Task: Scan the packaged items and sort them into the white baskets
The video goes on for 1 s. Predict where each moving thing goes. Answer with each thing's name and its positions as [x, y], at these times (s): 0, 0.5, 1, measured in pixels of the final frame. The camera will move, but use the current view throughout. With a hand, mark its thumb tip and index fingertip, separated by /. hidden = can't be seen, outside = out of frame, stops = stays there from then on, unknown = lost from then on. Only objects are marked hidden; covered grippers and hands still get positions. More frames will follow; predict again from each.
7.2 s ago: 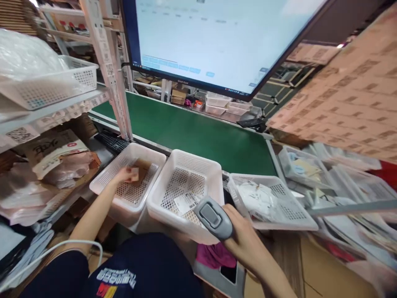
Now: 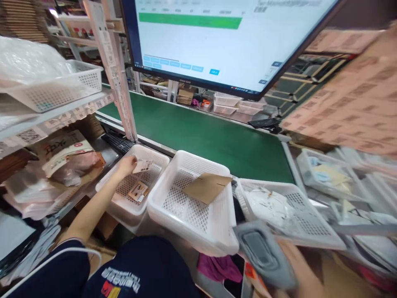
gray handheld barcode scanner: [265, 255] [226, 228] [240, 245]
white printed shipping label: [142, 166] [185, 191] [181, 206]
left hand: [135, 164]/[136, 164] [174, 172]/[173, 168] [150, 186]/[144, 182]
right hand: [256, 260]/[250, 236] [245, 247]/[230, 220] [257, 264]/[237, 233]

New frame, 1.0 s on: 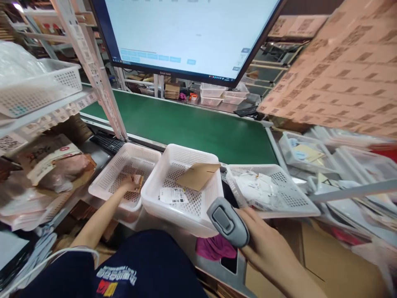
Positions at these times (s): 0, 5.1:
left hand: [144, 183]/[137, 179] [144, 150]/[142, 153]

